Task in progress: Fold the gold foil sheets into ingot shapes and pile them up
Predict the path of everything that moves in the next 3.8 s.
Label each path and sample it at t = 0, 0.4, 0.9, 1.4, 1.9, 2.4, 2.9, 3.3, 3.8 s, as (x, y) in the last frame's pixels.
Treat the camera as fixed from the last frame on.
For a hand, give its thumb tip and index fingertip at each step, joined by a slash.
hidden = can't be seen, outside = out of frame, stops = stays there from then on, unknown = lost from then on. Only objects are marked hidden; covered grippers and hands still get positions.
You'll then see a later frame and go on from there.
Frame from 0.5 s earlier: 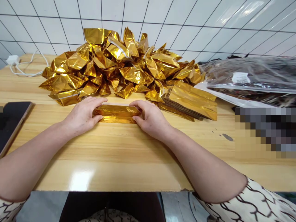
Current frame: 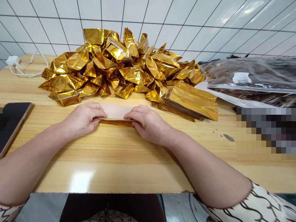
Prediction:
left hand: (99, 116)/(108, 119) (108, 126)/(105, 123) (119, 137)/(116, 125) (115, 132)/(109, 128) (114, 117)/(109, 121) (109, 118)/(102, 119) (99, 116)/(92, 116) (98, 114)/(103, 106) (99, 115)/(106, 100)
right hand: (132, 119)/(122, 120) (122, 133)/(120, 126) (118, 137)/(118, 126) (121, 132)/(124, 127) (117, 118)/(123, 121) (126, 118)/(132, 119) (135, 119)/(140, 120) (135, 118)/(133, 107) (135, 118)/(130, 105)

